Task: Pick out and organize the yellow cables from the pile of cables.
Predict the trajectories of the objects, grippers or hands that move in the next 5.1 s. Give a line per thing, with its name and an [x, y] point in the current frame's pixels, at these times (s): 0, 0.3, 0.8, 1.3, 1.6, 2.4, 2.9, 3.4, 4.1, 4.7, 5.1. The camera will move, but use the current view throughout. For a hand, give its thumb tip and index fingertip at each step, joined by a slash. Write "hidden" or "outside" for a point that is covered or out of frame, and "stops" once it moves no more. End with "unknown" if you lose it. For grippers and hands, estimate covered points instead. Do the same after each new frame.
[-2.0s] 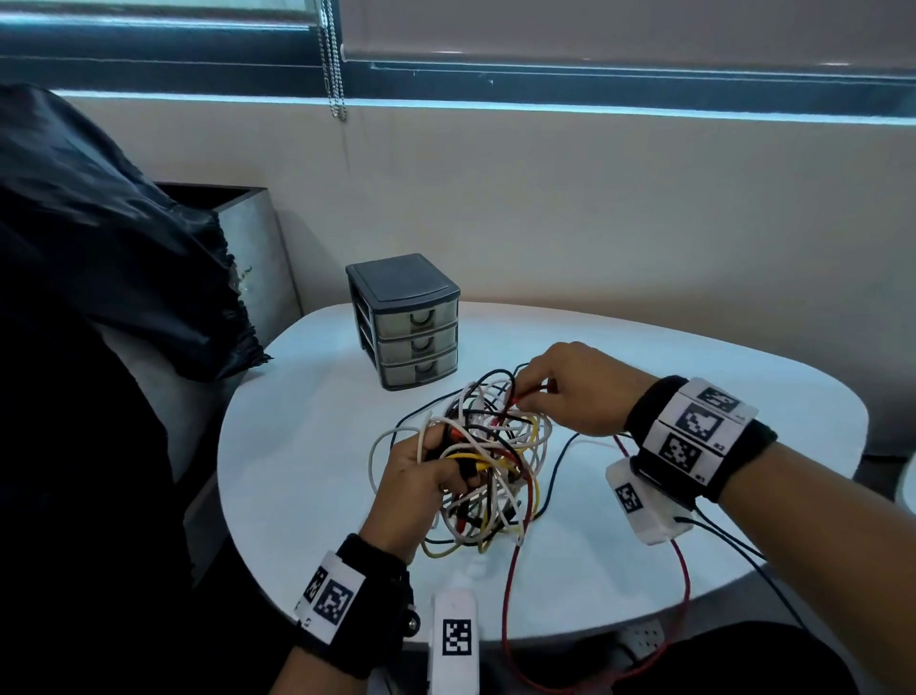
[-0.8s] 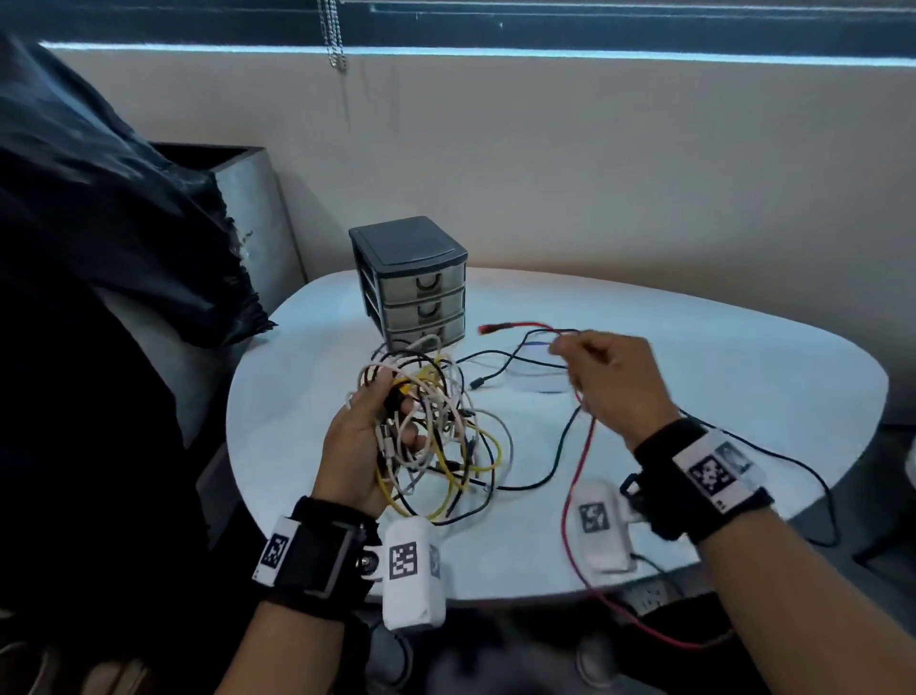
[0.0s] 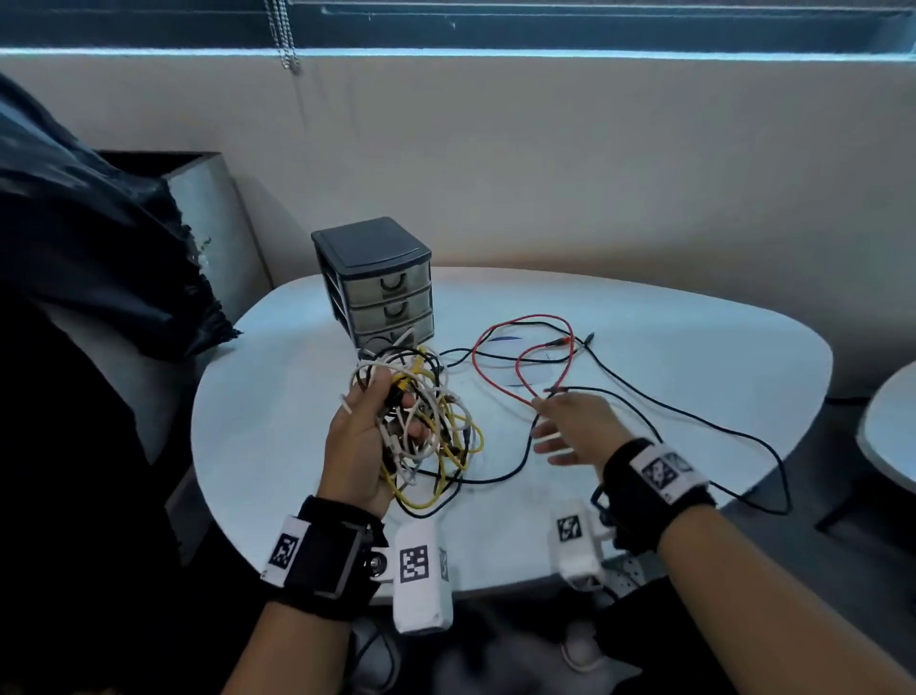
tangled bundle of cables: [418, 427] [431, 456] [462, 454] [469, 457] [464, 457] [451, 455] [446, 431] [427, 429] [435, 433] [436, 490] [456, 472]
red cable: [527, 355] [502, 357] stops
yellow cable: [429, 437] [448, 437] [481, 441] [488, 446] [464, 454] [456, 440] [492, 378] [470, 416] [507, 448] [517, 480] [463, 441]
left hand: [385, 368]/[401, 381] [434, 421]/[444, 430] [486, 455]/[478, 446] [468, 422]/[489, 435] [426, 407]/[461, 427] [442, 440]/[444, 433] [453, 437]/[425, 473] [351, 413]/[358, 437] [397, 453]/[399, 428] [414, 506]/[403, 481] [447, 491]/[441, 465]
right hand: [531, 402]/[537, 414] [497, 444]/[498, 434] [518, 463]/[506, 442] [512, 447]/[503, 443] [510, 424]/[504, 425] [484, 430]/[473, 434] [512, 357]/[509, 376] [517, 422]/[518, 439] [541, 474]/[528, 477] [549, 482]/[540, 486] [513, 459]/[502, 457]

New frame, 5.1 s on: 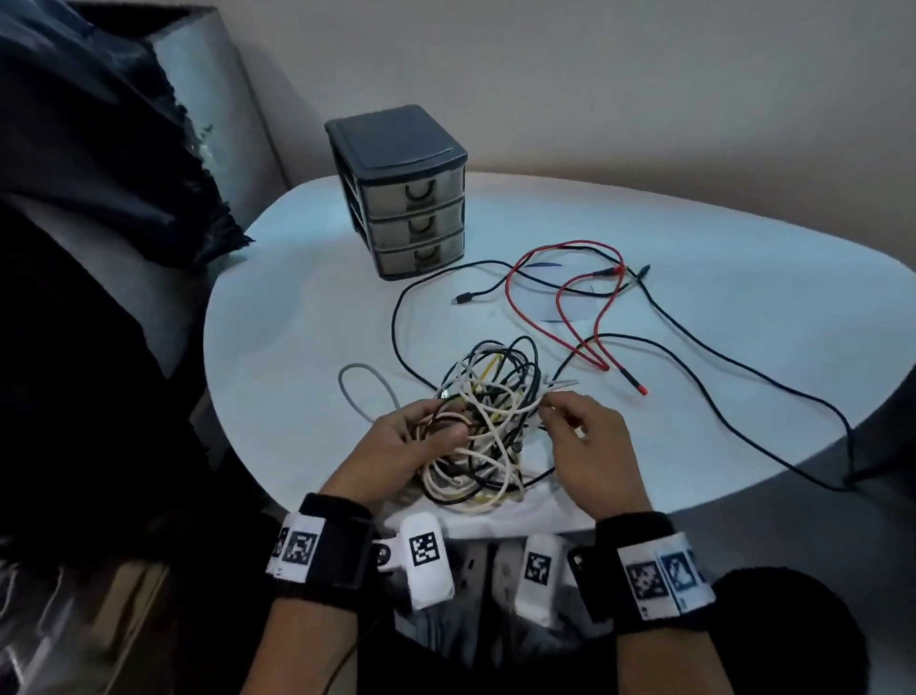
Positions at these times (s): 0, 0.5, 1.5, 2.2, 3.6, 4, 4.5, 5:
tangled bundle of cables: [481, 423] [483, 421] [469, 422] [490, 401] [463, 391] [484, 394] [495, 391] [502, 392]
yellow cable: [490, 384] [541, 448] [466, 331] [508, 293] [471, 359] [467, 325] [489, 335] [501, 365]
left hand: [470, 440]/[464, 408] [443, 435]/[437, 388] [445, 407]/[450, 358] [464, 416]/[460, 367] [414, 389]/[431, 366] [441, 379]/[474, 359] [438, 382]/[479, 353] [459, 381]/[484, 363]
right hand: [544, 408]/[532, 406] [563, 429]/[558, 417] [504, 312]/[508, 314] [555, 230]/[552, 237] [530, 416]/[526, 421] [456, 304]/[433, 287] [500, 318]/[460, 288] [536, 303]/[542, 321]

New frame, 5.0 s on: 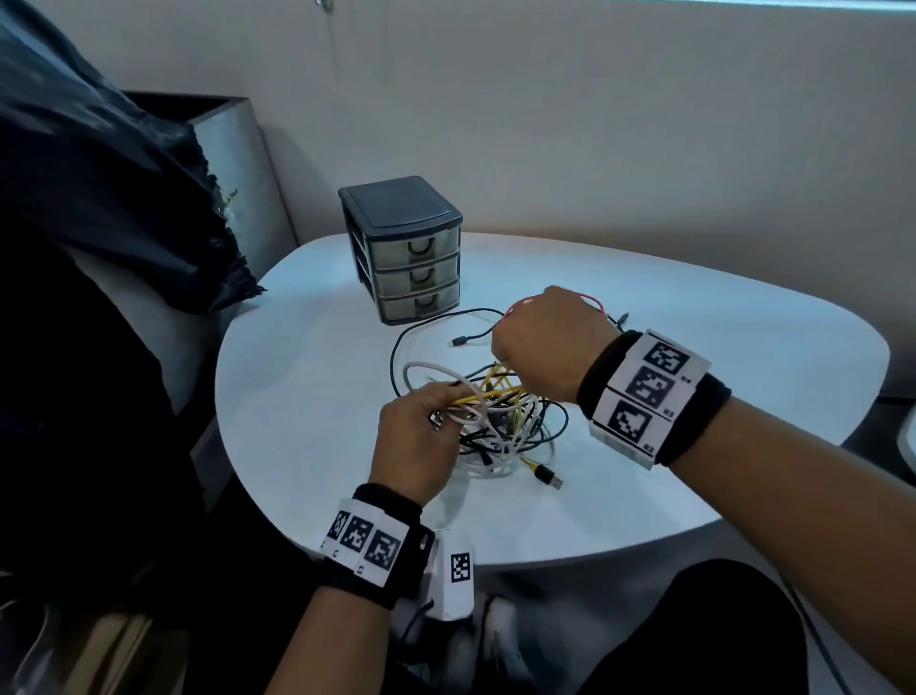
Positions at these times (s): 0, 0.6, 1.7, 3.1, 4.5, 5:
tangled bundle of cables: [495, 418] [498, 429] [464, 419] [479, 409] [468, 426] [477, 439]
yellow cable: [494, 393] [494, 401] [449, 356] [542, 334] [439, 391] [437, 382]
left hand: [456, 412]/[479, 394] [458, 419]/[487, 397] [403, 438]/[411, 418] [421, 439]/[442, 423] [409, 407]/[404, 360] [434, 400]/[432, 378]
right hand: [523, 339]/[529, 352] [517, 375]/[483, 355] [534, 386]/[537, 401] [605, 255]/[596, 261] [428, 355]/[410, 352] [455, 380]/[433, 370]

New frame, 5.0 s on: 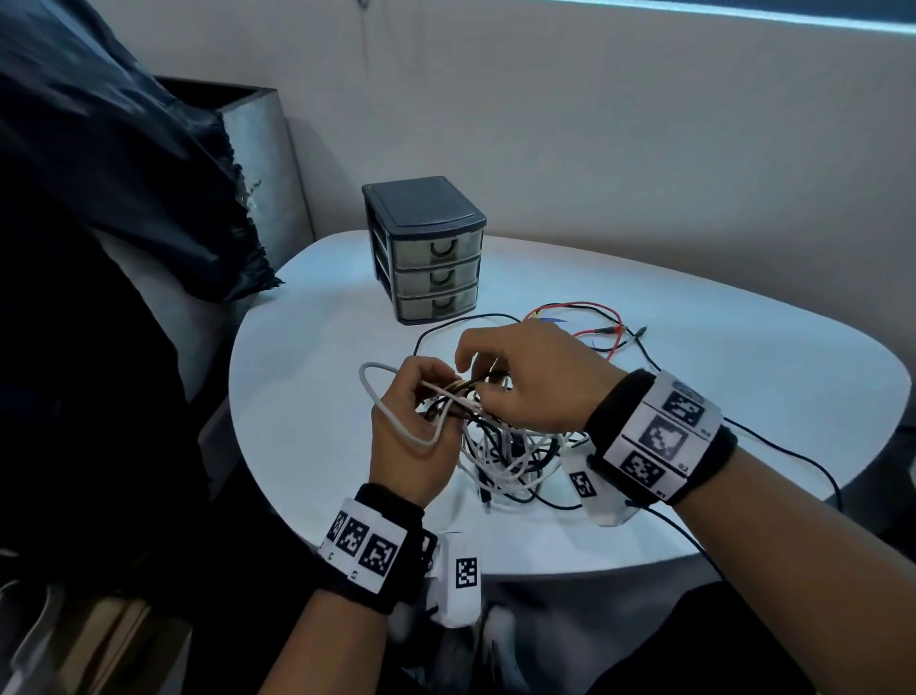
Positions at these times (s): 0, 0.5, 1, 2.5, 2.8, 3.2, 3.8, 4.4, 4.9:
tangled bundle of cables: [498, 447] [511, 451] [507, 411] [491, 423] [482, 424] [464, 432] [435, 422] [454, 427] [419, 429]
yellow cable: [461, 387] [501, 411] [482, 307] [472, 272] [456, 326] [464, 302] [499, 378] [483, 353] [594, 306]
left hand: [455, 404]/[456, 382] [465, 417]/[479, 400] [456, 408]/[468, 395] [437, 417]/[481, 387] [425, 411]/[456, 387] [405, 415]/[420, 388] [373, 404]/[373, 387] [401, 402]/[414, 395] [360, 410]/[358, 394]
right hand: [480, 386]/[458, 374] [488, 390]/[510, 396] [494, 278]/[499, 282] [512, 212]/[526, 193] [504, 315]/[503, 295] [512, 375]/[517, 391] [599, 348]/[578, 305] [503, 374]/[495, 380] [724, 269]/[723, 275]

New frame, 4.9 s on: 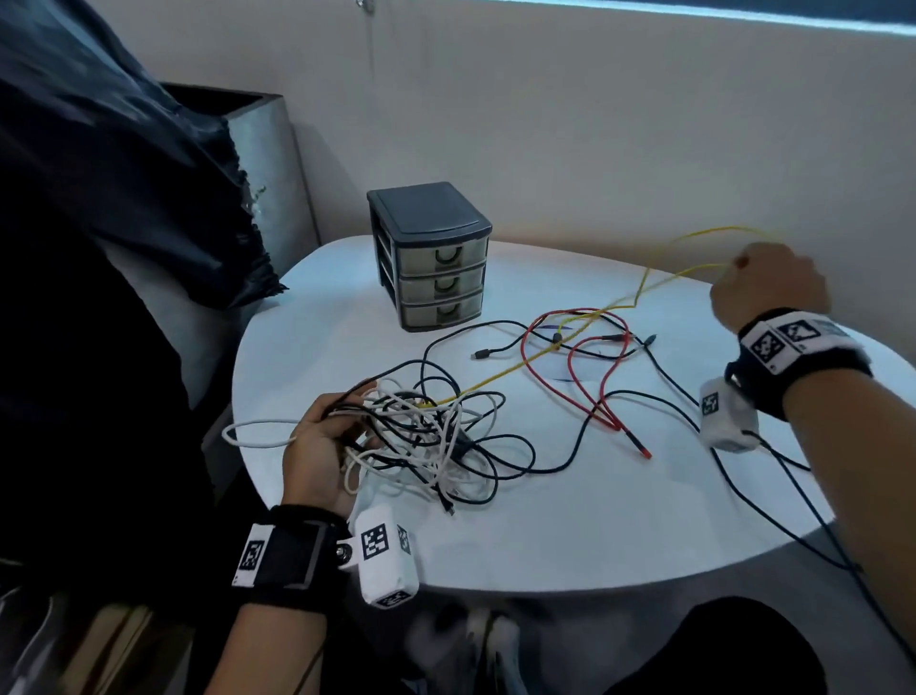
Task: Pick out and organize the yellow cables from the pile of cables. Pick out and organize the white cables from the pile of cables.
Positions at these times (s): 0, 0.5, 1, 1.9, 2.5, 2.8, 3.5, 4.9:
tangled bundle of cables: [422, 441] [419, 429] [467, 434] [476, 426] [471, 429] [478, 457] stops
yellow cable: [601, 315] [724, 304] [661, 345] stops
left hand: [362, 421]/[361, 406] [350, 416]/[333, 398] [414, 410]/[411, 385] [433, 414]/[444, 414] [430, 418]/[401, 396] [446, 429]/[441, 417] [416, 419]/[434, 421] [482, 462]/[474, 413]
right hand: [735, 278]/[734, 285] [774, 295]/[794, 309] [530, 414]/[517, 428] [589, 409]/[575, 402] [587, 452]/[583, 429] [563, 484]/[560, 451] [558, 471]/[542, 474] [494, 462]/[499, 449]

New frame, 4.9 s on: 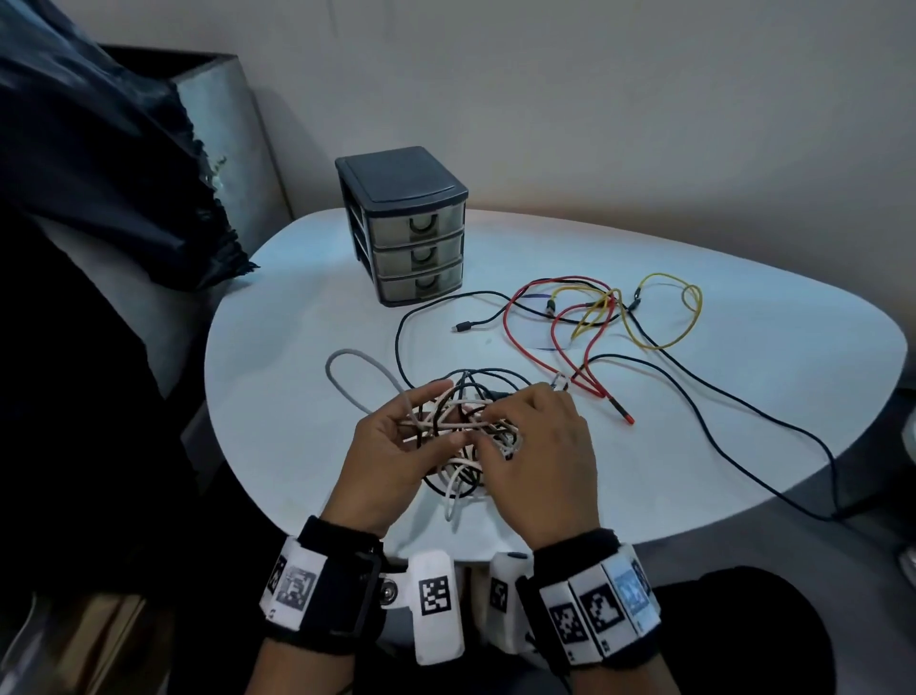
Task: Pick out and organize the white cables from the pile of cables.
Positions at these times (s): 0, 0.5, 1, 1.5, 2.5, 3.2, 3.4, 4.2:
tangled bundle of cables: [461, 430] [459, 426] [468, 415] [433, 371] [425, 392] [441, 388] [441, 386] [452, 369]
short black cable: hidden hidden hidden [602, 303] [665, 399] [487, 345] [492, 349] [471, 326]
left hand: [462, 435]/[452, 386] [445, 401]/[458, 395] [458, 390]/[473, 388] [362, 343]/[369, 349] [353, 372]/[353, 372] [421, 372]/[396, 342] [428, 395]/[393, 342] [488, 400]/[469, 343]
right hand: [475, 435]/[480, 422] [460, 432]/[462, 426] [457, 412]/[455, 404] [666, 304]/[673, 303] [711, 312]/[673, 387] [505, 373]/[517, 343] [524, 370]/[532, 350] [478, 352]/[480, 359]

